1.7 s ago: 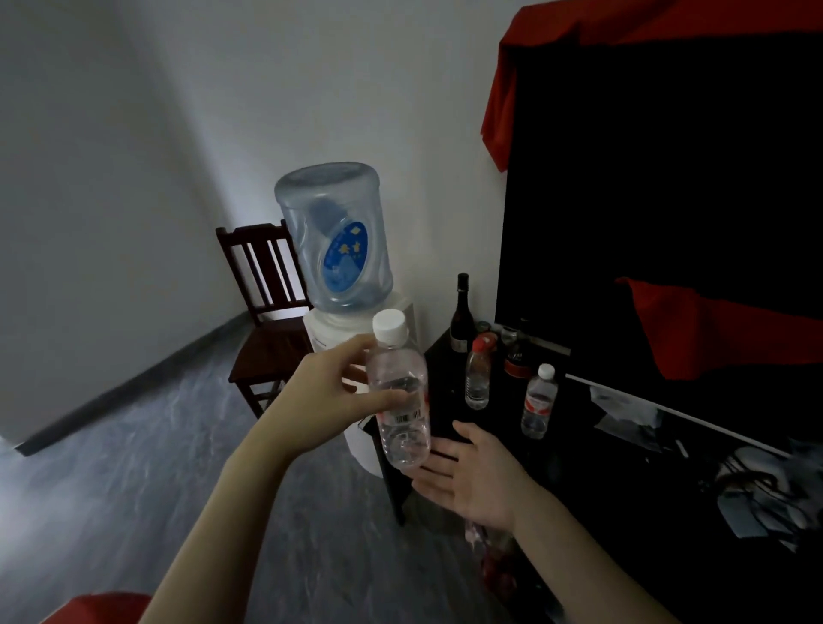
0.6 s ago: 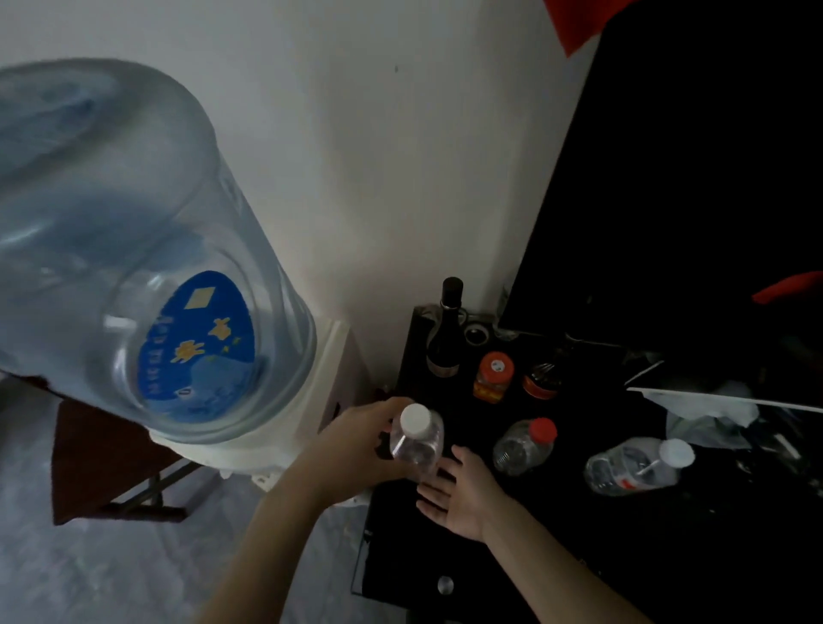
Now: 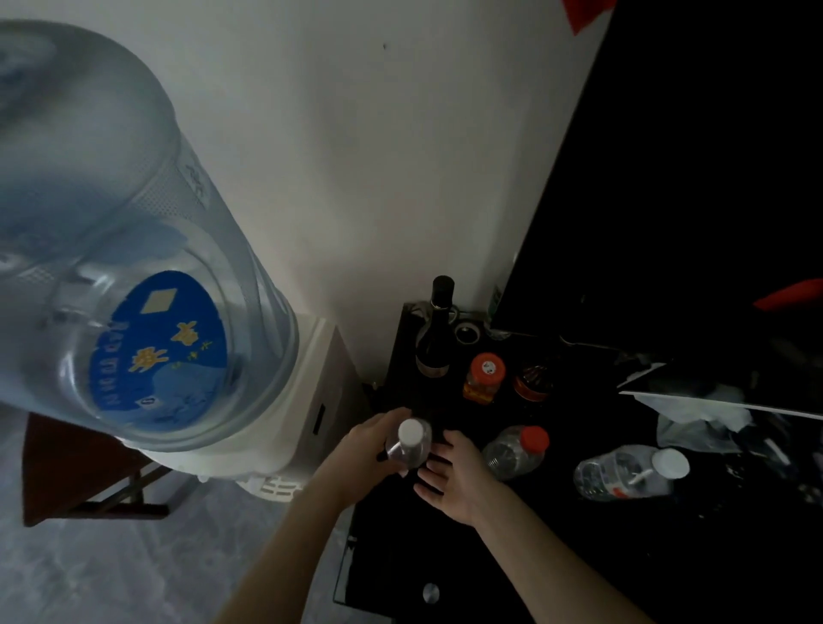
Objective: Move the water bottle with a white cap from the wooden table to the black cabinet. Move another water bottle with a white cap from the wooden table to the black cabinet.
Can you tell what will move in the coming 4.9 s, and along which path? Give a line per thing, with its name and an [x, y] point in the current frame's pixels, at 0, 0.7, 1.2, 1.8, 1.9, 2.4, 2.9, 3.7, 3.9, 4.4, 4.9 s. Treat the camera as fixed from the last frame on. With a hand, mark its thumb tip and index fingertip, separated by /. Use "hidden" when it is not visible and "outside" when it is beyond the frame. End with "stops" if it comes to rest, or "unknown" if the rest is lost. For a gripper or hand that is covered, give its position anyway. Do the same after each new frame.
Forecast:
clear water bottle with white cap: [410, 443] [417, 488] [417, 488] [417, 488] [417, 488] [417, 488] hidden hidden hidden hidden hidden
left hand: [404, 467]/[406, 410] [391, 368]/[398, 318] [546, 356]/[526, 258] [636, 466]/[592, 352] [650, 527]/[605, 400] outside unknown
right hand: [441, 435]/[424, 448] [479, 355]/[474, 357] [618, 353]/[660, 254] [732, 499]/[788, 377] [754, 558]/[817, 429] outside unknown

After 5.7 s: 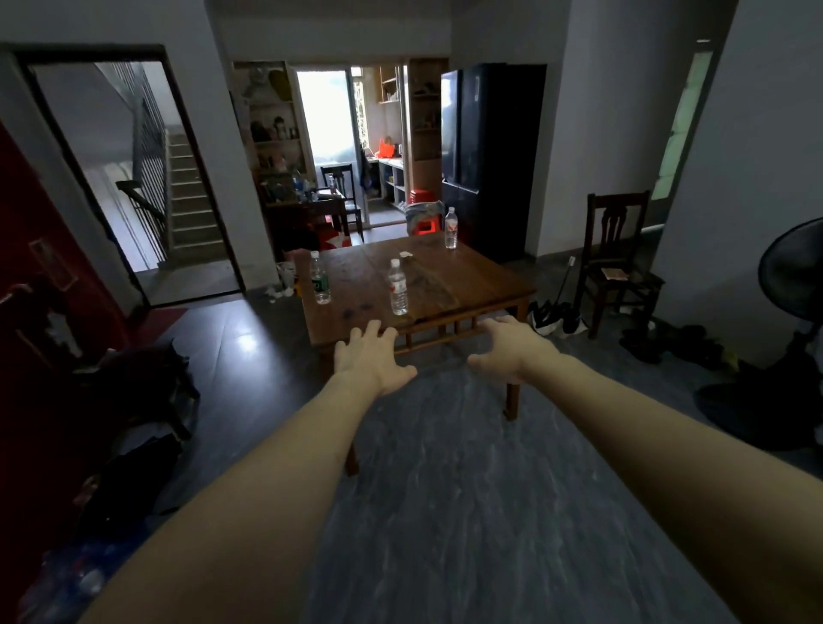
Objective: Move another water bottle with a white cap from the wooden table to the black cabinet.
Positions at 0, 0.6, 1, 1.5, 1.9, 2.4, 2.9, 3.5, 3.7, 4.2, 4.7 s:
clear water bottle with white cap: [397, 288] [397, 288] [397, 288] [397, 288] [397, 288] [397, 288] [396, 285] [397, 248] [398, 238] [389, 230] [344, 244]
left hand: [414, 367]/[393, 333] [436, 276]/[418, 260] [421, 269]/[404, 260] [397, 269]/[380, 268] [393, 285]/[379, 286] [404, 290]/[381, 285] [407, 285]/[393, 283] [407, 245]/[392, 244] [408, 236]/[392, 235] [400, 228]/[382, 226] [356, 242]/[337, 242]
right hand: [465, 357]/[479, 323] [471, 271]/[481, 255] [451, 262]/[458, 250] [428, 250]/[434, 244] [417, 266]/[417, 261] [412, 285]/[407, 282] [410, 296]/[406, 293] [414, 277]/[405, 290] [409, 267]/[399, 280] [396, 260]/[386, 275] [343, 273]/[341, 294]

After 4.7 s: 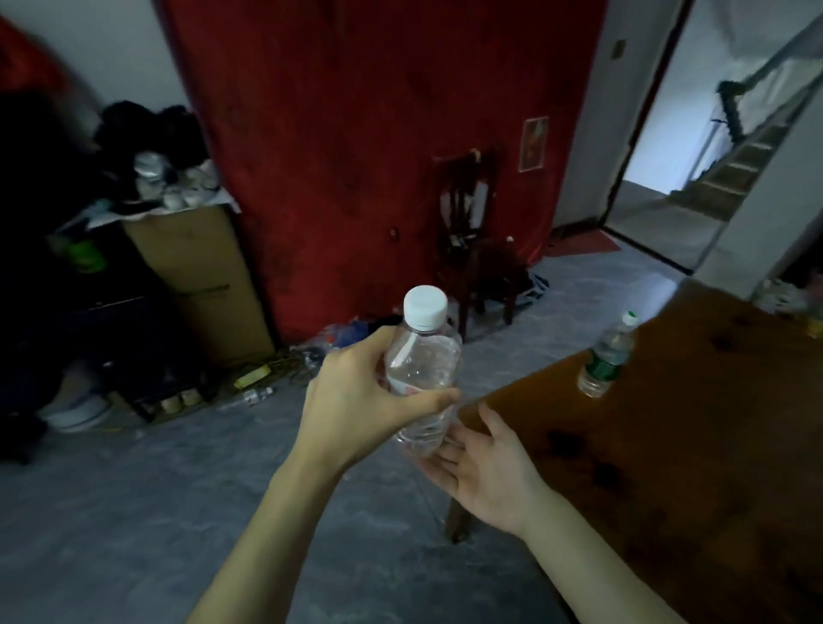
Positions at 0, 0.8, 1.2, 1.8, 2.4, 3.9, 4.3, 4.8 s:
clear water bottle with white cap: [423, 371] outside outside outside outside outside outside outside
left hand: [453, 396]/[427, 349] outside outside outside outside outside outside outside
right hand: [481, 403]/[428, 423] [74, 444]/[25, 518] outside outside outside outside outside outside

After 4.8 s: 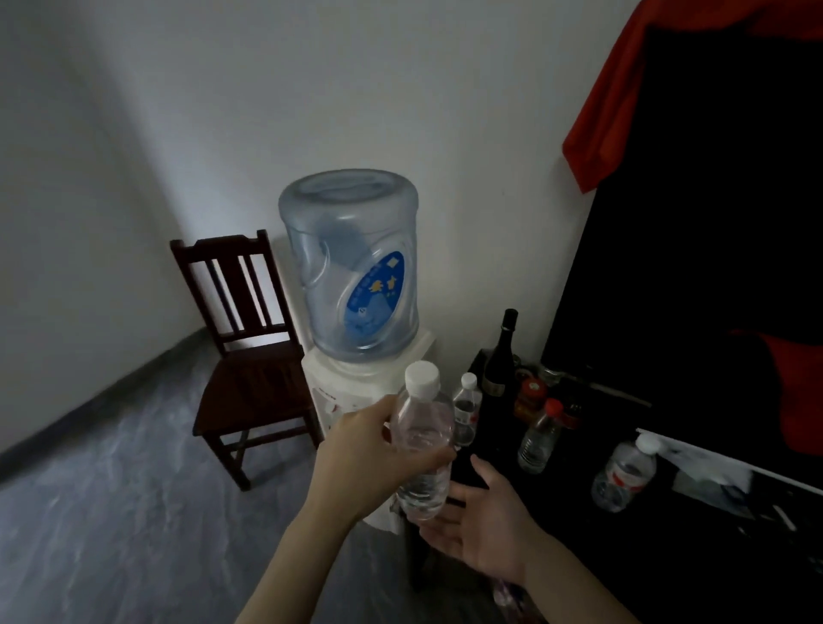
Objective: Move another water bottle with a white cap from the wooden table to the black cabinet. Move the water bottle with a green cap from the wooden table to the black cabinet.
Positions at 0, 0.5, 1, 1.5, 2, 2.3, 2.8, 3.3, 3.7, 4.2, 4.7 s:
clear water bottle with white cap: [423, 441] [432, 407] [439, 436] [445, 449] [450, 424] [450, 424] hidden hidden hidden hidden hidden
left hand: [452, 454]/[427, 420] [449, 430]/[434, 414] [452, 460]/[443, 434] [448, 484]/[441, 437] [477, 343]/[475, 314] [538, 338]/[532, 307] [627, 369]/[621, 313] [672, 466]/[694, 402] outside unknown
right hand: [468, 459]/[424, 496] [463, 446]/[431, 466] [468, 467]/[452, 478] [468, 455]/[463, 460] [500, 356]/[510, 337] [554, 348]/[572, 311] [651, 383]/[705, 325] [731, 534]/outside outside unknown

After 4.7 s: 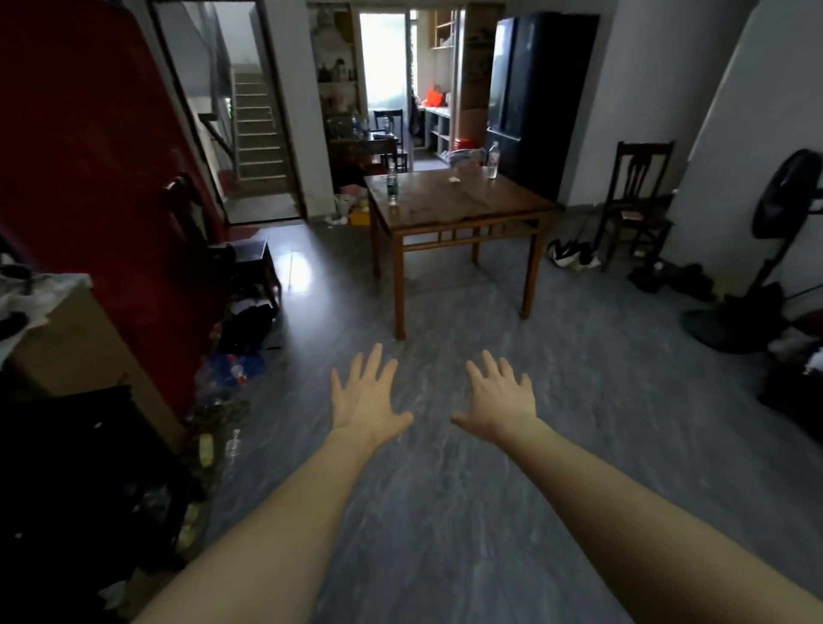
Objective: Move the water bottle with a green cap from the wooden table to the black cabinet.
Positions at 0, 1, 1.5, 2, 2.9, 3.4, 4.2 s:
left hand: [412, 409]/[390, 353] [537, 278]/[528, 246] [523, 246]/[514, 222] [487, 205]/[478, 188] [437, 179]/[424, 168] [402, 178]/[391, 170] [399, 186]/[385, 183]
right hand: [446, 409]/[469, 355] [565, 273]/[586, 257] [545, 242]/[558, 229] [499, 205]/[507, 195] [450, 177]/[452, 171] [412, 173]/[413, 166] [400, 190]/[398, 186]

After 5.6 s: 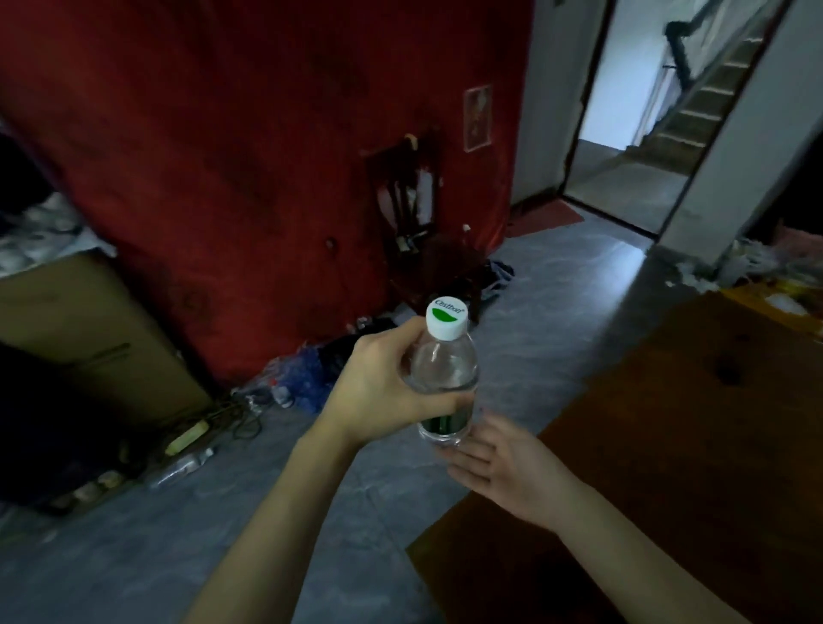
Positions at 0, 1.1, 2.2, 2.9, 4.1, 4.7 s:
water bottle with green label and green-marked cap: [444, 372] hidden hidden hidden outside outside
left hand: [469, 393]/[449, 341] outside unknown
right hand: [479, 416]/[452, 428] outside outside outside outside outside

